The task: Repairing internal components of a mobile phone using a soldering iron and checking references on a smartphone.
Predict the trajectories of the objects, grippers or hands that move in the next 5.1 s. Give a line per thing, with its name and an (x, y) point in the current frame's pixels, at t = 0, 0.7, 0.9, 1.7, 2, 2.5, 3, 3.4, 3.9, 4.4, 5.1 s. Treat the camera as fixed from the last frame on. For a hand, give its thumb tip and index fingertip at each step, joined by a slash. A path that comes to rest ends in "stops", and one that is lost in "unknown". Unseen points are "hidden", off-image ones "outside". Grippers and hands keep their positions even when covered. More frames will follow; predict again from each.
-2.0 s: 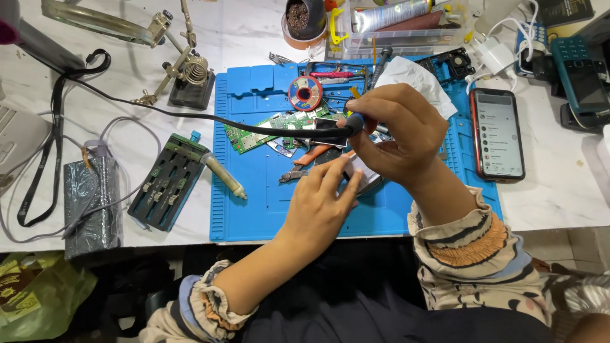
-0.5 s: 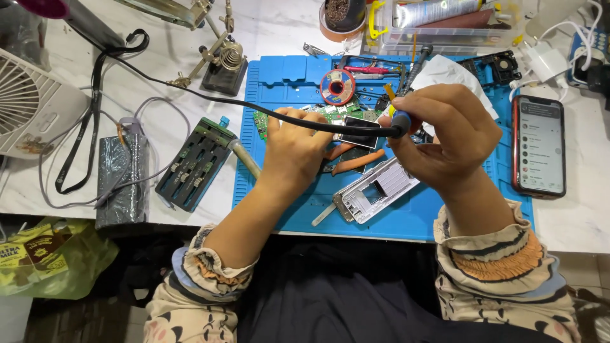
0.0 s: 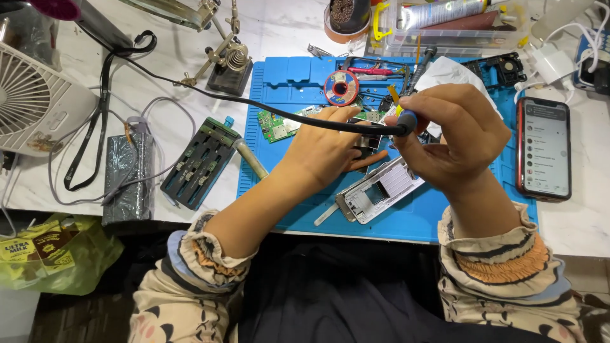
blue and yellow soldering iron: (410, 121) (408, 119) (410, 119) (420, 114) (421, 112) (421, 110) (419, 113) (421, 111) (424, 111) (427, 108) (429, 106)
white phone housing: (383, 189) (383, 189) (391, 199) stops
small white-backed phone display: (362, 131) (367, 168) (366, 158) (358, 163) stops
red solder wire spool: (341, 88) (341, 88) (341, 88) (341, 88) (341, 88) (341, 88) (349, 87) (350, 86) (340, 69) (344, 52) (334, 63)
flat blade with red and white wrapper: hidden hidden hidden (383, 103) hidden hidden hidden hidden hidden (332, 34) (323, 42)
left hand: (383, 154)/(367, 126) (361, 172)/(370, 164) (367, 198)/(366, 173) (375, 138)/(348, 116) (291, 114)/(309, 111) (299, 106)/(301, 125) (339, 80)/(333, 86) (338, 87)/(328, 104) (329, 69)/(317, 85) (336, 45)/(334, 35) (316, 37)/(318, 38)
right hand: (393, 118)/(406, 103) (391, 116)/(405, 102) (395, 117)/(407, 100) (401, 111)/(420, 96) (400, 109)/(419, 96) (410, 109)/(419, 94) (407, 107)/(420, 94) (416, 106)/(421, 95) (419, 106)/(423, 96) (425, 98)/(428, 93) (423, 100)/(428, 92)

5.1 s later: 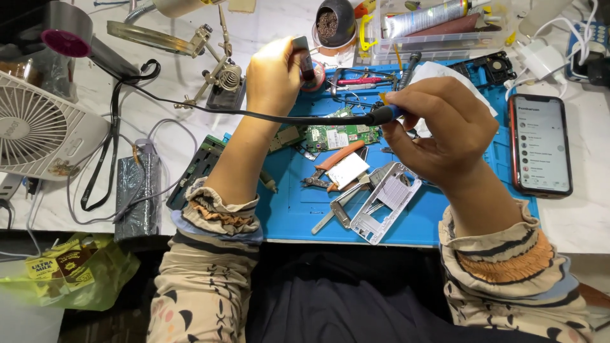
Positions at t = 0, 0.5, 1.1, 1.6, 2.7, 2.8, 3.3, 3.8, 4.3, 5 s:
blue and yellow soldering iron: (392, 112) (393, 109) (395, 110) (397, 109) (396, 107) (397, 109) (397, 107) (396, 104) (346, 131) (244, 100)
red solder wire spool: (313, 76) (313, 78) hidden hidden hidden hidden hidden hidden (301, 71) (301, 71)
flat blade with red and white wrapper: (303, 57) (297, 44) stops
black phone bezel frame: (365, 83) (365, 83) (365, 83) (365, 83) (365, 83) (370, 84) (372, 50) hidden hidden (347, 74)
left hand: (297, 54)/(298, 54) (320, 63)/(323, 56) (349, 89)/(361, 76) (315, 75)/(319, 86) (337, 106)/(353, 88) (338, 103)/(350, 85) (347, 46)/(354, 45) (349, 57)/(354, 51) (360, 147)/(362, 114) (199, 106)/(215, 93)
right hand: (385, 107)/(389, 99) (387, 106)/(391, 96) (390, 109)/(394, 98) (395, 103)/(395, 94) (396, 103)/(397, 94) (397, 105)/(397, 96) (391, 104)/(394, 95) (392, 99)/(394, 92) (341, 129)/(349, 113) (525, 135)/(524, 136)

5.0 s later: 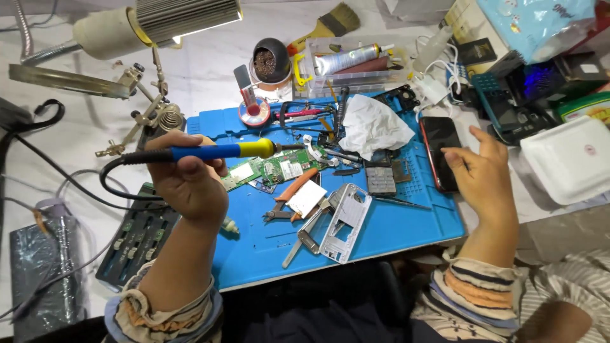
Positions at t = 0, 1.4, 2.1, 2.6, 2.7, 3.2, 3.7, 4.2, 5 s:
blue and yellow soldering iron: (229, 151) (186, 143) (187, 143) (190, 142) (189, 142) (188, 143) (188, 142) (189, 143) (193, 145)
left hand: (185, 164)/(192, 145) (119, 150)/(141, 136) (119, 150)/(141, 136) (123, 150)/(144, 136) (123, 150)/(144, 136) (122, 149)/(145, 136) (123, 150)/(145, 137) (124, 151)/(143, 137) (131, 152)/(150, 137)
right hand: (449, 153)/(445, 152) (470, 167)/(480, 141) (482, 143)/(452, 132) (484, 144)/(454, 131) (482, 145)/(455, 131) (484, 143)/(457, 129) (470, 151)/(455, 143) (479, 146)/(462, 136) (458, 171)/(464, 137)

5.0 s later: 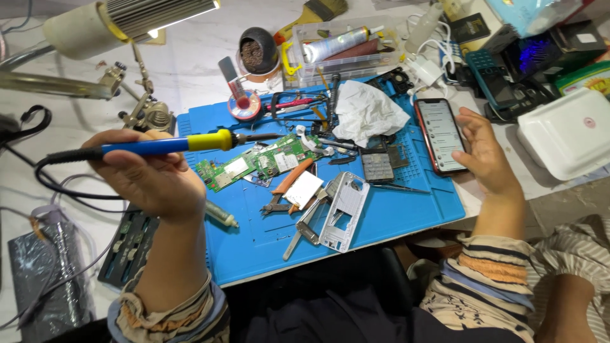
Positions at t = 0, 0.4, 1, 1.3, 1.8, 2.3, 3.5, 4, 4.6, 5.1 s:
blue and yellow soldering iron: (176, 145) (172, 148) (203, 164) (210, 160) (218, 160) (216, 157) (193, 150) (193, 152) (178, 147) (216, 136)
green circuit board with white label: (283, 158) (283, 158) (283, 158) (283, 158) (283, 158) (283, 158) (283, 158) (283, 159) (320, 136) (324, 160)
black phone bezel frame: (299, 105) (299, 105) (299, 105) (299, 105) (299, 105) (302, 117) (339, 89) stops
left hand: (110, 157)/(130, 140) (109, 162)/(129, 143) (179, 172)/(192, 153) (184, 165)/(198, 151) (190, 166)/(203, 150) (185, 166)/(200, 148) (151, 151)/(171, 143) (150, 150)/(172, 143) (125, 152)/(147, 140) (176, 121)/(198, 131)
right hand: (454, 153)/(459, 118) (454, 171)/(463, 127) (463, 135)/(475, 122) (388, 127)/(384, 123) (328, 112)/(321, 111) (323, 129)/(321, 126) (304, 162)/(296, 136) (310, 157)/(310, 137) (336, 109)/(338, 101) (316, 126)/(312, 119)

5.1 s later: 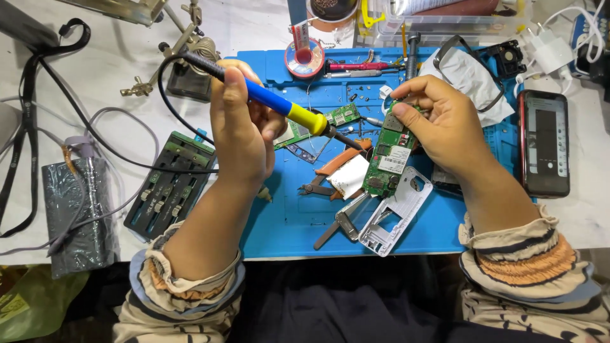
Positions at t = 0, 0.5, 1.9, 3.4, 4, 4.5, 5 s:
blue and yellow soldering iron: (274, 102) (283, 116) (290, 124) (289, 126) (287, 126) (281, 124) (281, 124)
left hand: (229, 73)/(252, 90) (232, 82)/(260, 96) (266, 85)/(274, 104) (268, 90)/(277, 108) (265, 88)/(274, 106) (254, 86)/(266, 104) (256, 88)/(265, 106)
right hand: (395, 106)/(393, 96) (406, 102)/(404, 94) (409, 99)/(403, 95) (406, 102)/(401, 96) (411, 100)/(405, 96) (416, 96)/(410, 91) (416, 97)/(410, 92)

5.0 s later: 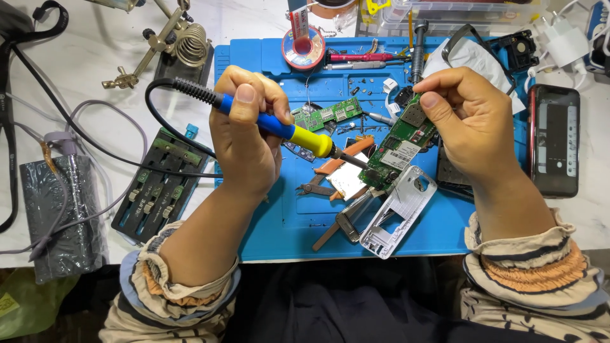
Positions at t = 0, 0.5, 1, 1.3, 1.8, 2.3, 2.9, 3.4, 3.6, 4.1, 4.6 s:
blue and yellow soldering iron: (278, 128) (278, 125) (285, 126) (283, 128) (286, 129) (285, 131) (276, 129) (270, 129) (270, 130) (275, 136) (280, 149)
green circuit board with white label: (401, 144) (399, 145) (395, 147) (394, 147) (394, 148) (395, 147) (402, 139) (407, 134) (408, 134) (408, 133) (412, 130)
left hand: (249, 87)/(260, 107) (247, 82)/(256, 104) (259, 85)/(266, 105) (256, 86)/(266, 104) (261, 87)/(272, 109) (260, 89)/(270, 110) (242, 89)/(255, 110) (228, 91)/(243, 108) (226, 93)/(242, 111) (235, 106)/(249, 118) (236, 132)/(253, 137)
right hand: (425, 94)/(419, 89) (421, 95)/(414, 91) (411, 100)/(404, 94) (409, 100)/(404, 94) (411, 101)/(405, 95) (413, 98)/(407, 93) (424, 86)/(419, 84) (435, 80)/(429, 75) (435, 80)/(428, 75) (436, 80)/(432, 74) (440, 75)/(433, 74)

